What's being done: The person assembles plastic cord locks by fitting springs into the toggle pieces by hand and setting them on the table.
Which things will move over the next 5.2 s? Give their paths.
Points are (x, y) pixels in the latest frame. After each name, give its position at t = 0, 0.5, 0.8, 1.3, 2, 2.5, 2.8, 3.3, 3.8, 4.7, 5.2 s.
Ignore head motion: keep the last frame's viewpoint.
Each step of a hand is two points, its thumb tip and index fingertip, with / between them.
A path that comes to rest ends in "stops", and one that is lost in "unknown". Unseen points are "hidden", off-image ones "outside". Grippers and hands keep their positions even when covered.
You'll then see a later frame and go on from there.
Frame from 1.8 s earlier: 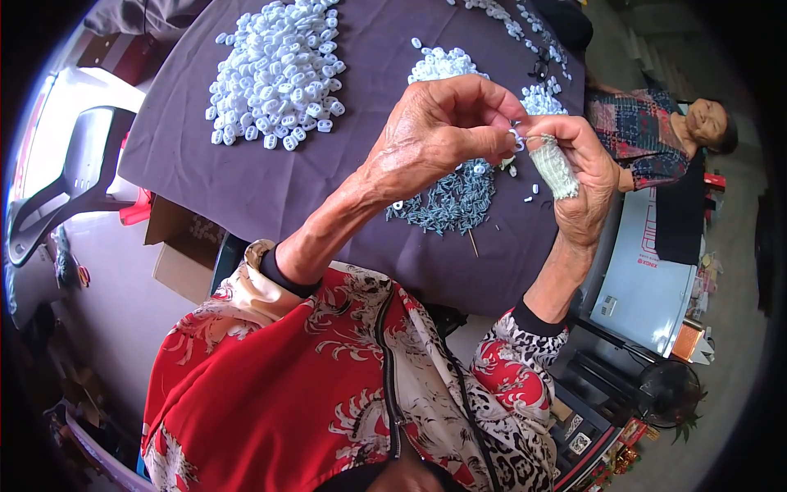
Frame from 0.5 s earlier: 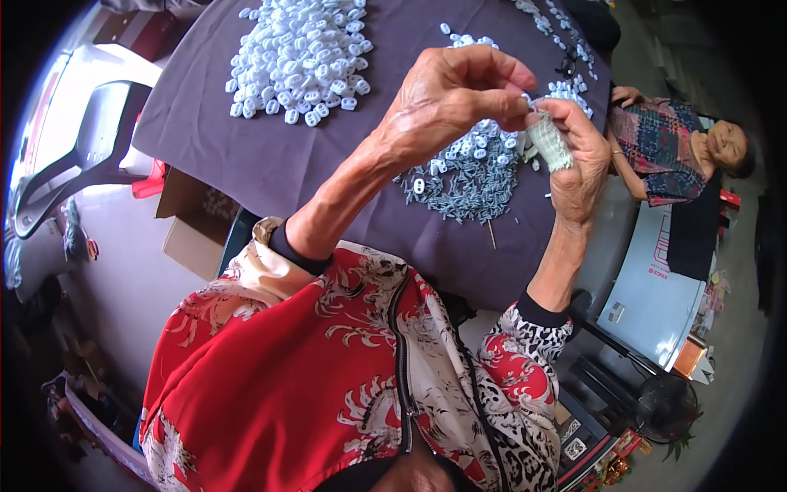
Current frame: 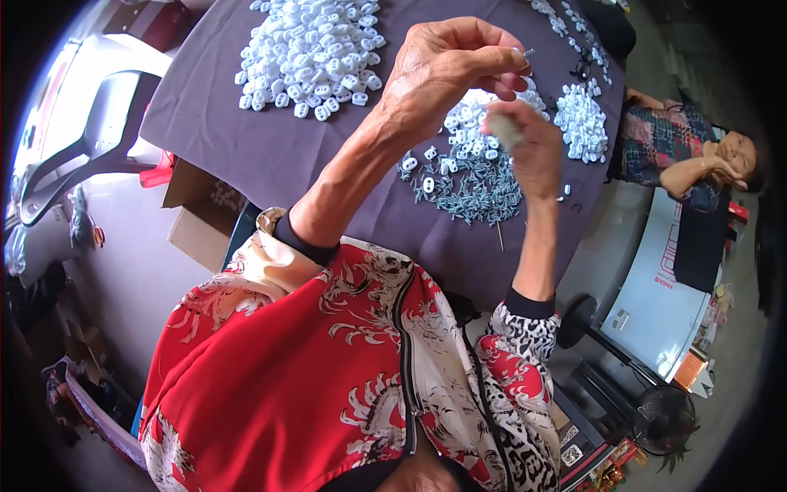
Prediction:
small white toggle plunger: (518, 52) (491, 35) (486, 35) (523, 74) (545, 94) (544, 93) (542, 94) (542, 96) (541, 97) (541, 101) (539, 108)
small metal spring: (529, 53) (501, 38) (496, 38) (534, 80) (556, 94) (554, 97) (552, 100) (552, 102) (550, 102) hidden hidden
white oval cord lock housing: hidden hidden hidden (548, 94) (569, 90) (569, 93) (566, 95) (564, 99) (561, 100) (555, 103) (550, 110)
left hand: (520, 56)/(519, 58) (493, 38)/(492, 40) (488, 37)/(489, 41) (520, 73)/(519, 75) (548, 99)/(547, 100) (546, 103)/(543, 101) (544, 105)/(542, 103) (547, 107)/(542, 106) (548, 105)/(544, 107) (546, 106)/(546, 104) (542, 116)/(538, 98)
right hand: (494, 120)/(487, 108) (444, 133)/(433, 122) (443, 143)/(435, 136) (562, 100)/(555, 84) (583, 107)/(585, 78) (577, 113)/(579, 80) (579, 108)/(579, 81) (576, 112)/(575, 85) (570, 113)/(572, 87) (563, 117)/(563, 91) (560, 120)/(558, 97)

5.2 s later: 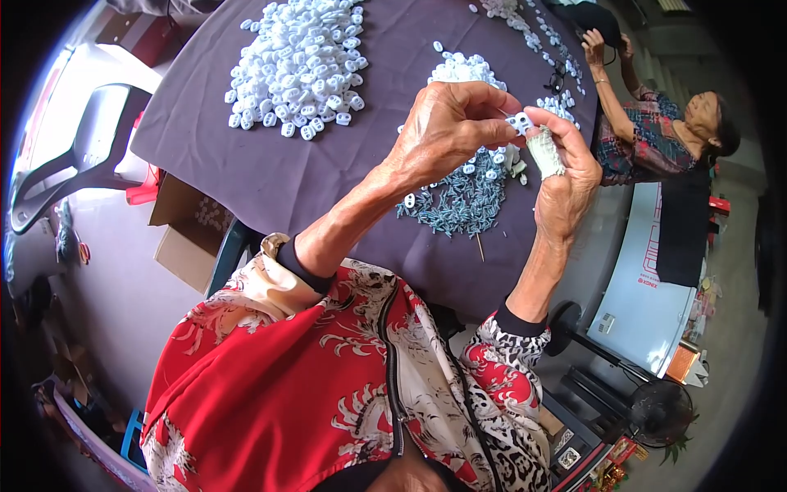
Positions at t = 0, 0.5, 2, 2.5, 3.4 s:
white oval cord lock housing: (523, 123) (521, 123) (519, 131) (516, 138) (520, 142)
left hand: (515, 129)/(511, 112) (512, 131)/(507, 116) (507, 121)/(510, 127) (510, 121)/(511, 130) (515, 129)/(517, 138)
right hand: (532, 132)/(530, 110) (530, 133)/(528, 112) (512, 141)/(523, 117) (510, 145)/(523, 120) (517, 152)/(524, 129)

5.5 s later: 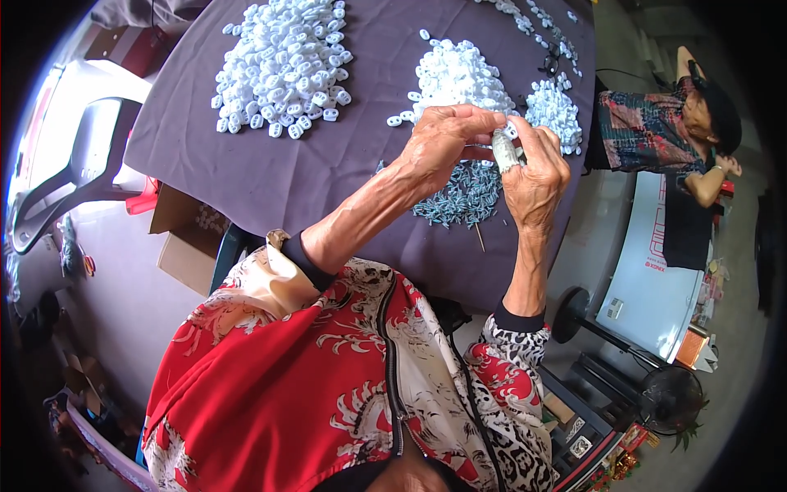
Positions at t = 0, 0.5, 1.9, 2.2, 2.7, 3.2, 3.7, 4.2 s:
small white toggle plunger: hidden hidden hidden hidden (429, 141) (427, 143) (405, 115) (428, 121)
left hand: (499, 118)/(502, 126) (494, 116)/(499, 123) (378, 154)/(375, 147) (396, 154)/(394, 143) (419, 135)/(421, 138) (423, 141)/(425, 142) (403, 115)/(406, 113) (423, 118)/(422, 117)
right hand: (506, 138)/(512, 118) (500, 135)/(506, 116) (410, 162)/(411, 154) (421, 145)/(414, 144) (446, 142)/(436, 137) (439, 148)/(434, 138) (418, 152)/(421, 150) (448, 138)/(448, 128)

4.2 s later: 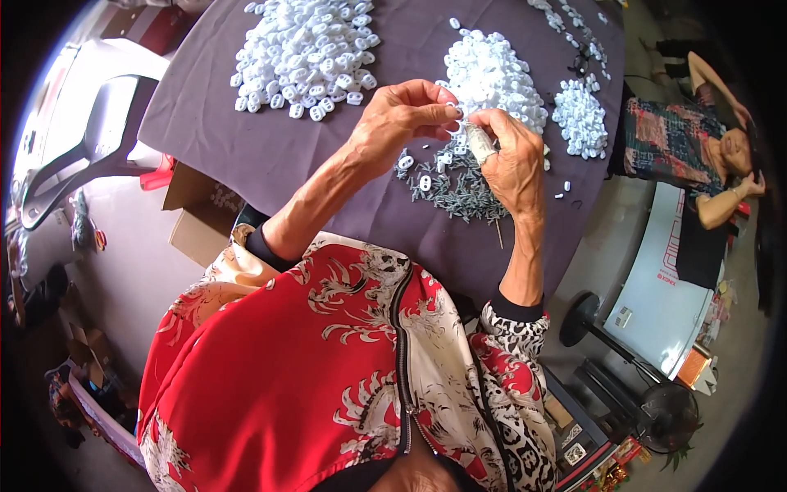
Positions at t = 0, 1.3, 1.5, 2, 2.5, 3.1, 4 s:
small white toggle plunger: (456, 111) (570, 111) (569, 112) (569, 116) (564, 113) (555, 112) (468, 16)
small metal spring: hidden (588, 122) (584, 123) (582, 126) (579, 121) (565, 118) (482, 20)
left hand: (452, 107)/(450, 106) (568, 118)/(571, 104) (566, 122)/(571, 105) (567, 128)/(570, 114) (566, 123)/(564, 113) (555, 118)/(555, 112) (463, 17)/(470, 15)
right hand: (476, 130)/(476, 120) (589, 127)/(593, 120) (585, 133)/(589, 119) (582, 137)/(592, 126) (583, 132)/(584, 116) (568, 127)/(568, 114) (428, 113)/(428, 109)

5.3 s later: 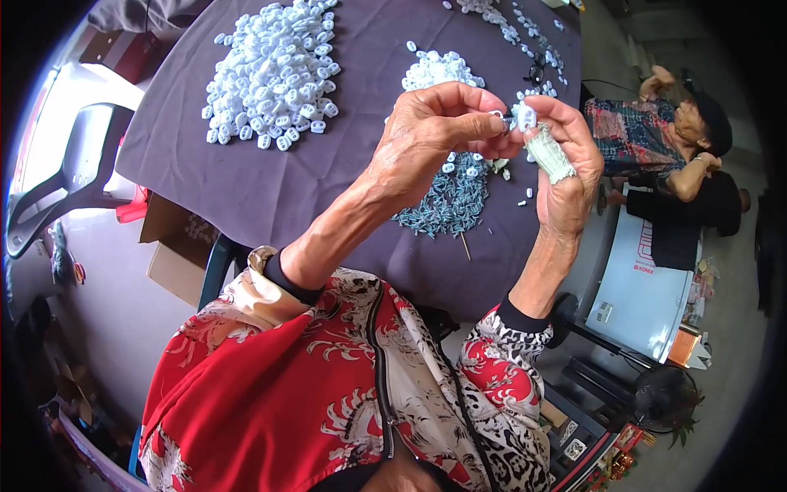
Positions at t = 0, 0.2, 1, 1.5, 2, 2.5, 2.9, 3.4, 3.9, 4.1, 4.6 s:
white oval cord lock housing: (525, 118) (522, 116) (514, 117) (509, 116) (504, 125) (490, 117) (496, 122) (502, 130) (498, 134) stops
left hand: (498, 118)/(496, 114) (496, 118)/(495, 113) (498, 119)/(499, 112) (499, 118)/(498, 107) (494, 120)/(495, 122) (482, 115)/(483, 121) (485, 113)/(488, 120) (492, 121)/(494, 130) (490, 116)/(492, 127) (493, 118)/(493, 132) (496, 122)/(496, 134)
right hand: (534, 133)/(530, 100) (531, 134)/(527, 100) (521, 129)/(516, 97) (517, 129)/(510, 98) (512, 135)/(500, 109) (495, 144)/(507, 100) (490, 137)/(499, 108) (495, 145)/(503, 113) (490, 143)/(503, 115) (490, 142)/(502, 116) (490, 145)/(502, 123)

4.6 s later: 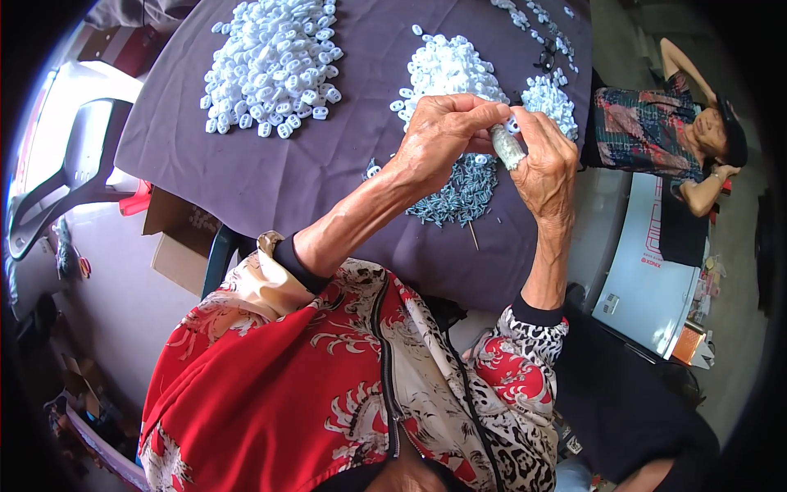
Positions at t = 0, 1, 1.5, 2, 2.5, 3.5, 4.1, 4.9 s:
small white toggle plunger: hidden hidden hidden hidden hidden hidden (404, 140) (463, 135)
left hand: (509, 109)/(508, 121) (492, 111)/(497, 122) (318, 44)/(315, 32) (357, 92)/(358, 83) (396, 154)/(398, 142) (412, 147)/(417, 142) (402, 141)/(398, 136) (457, 133)/(459, 131)
right hand: (502, 132)/(514, 110) (498, 138)/(508, 108) (453, 150)/(454, 134) (420, 130)/(420, 126) (444, 158)/(434, 148) (434, 180)/(432, 174) (436, 168)/(437, 163) (487, 146)/(484, 128)

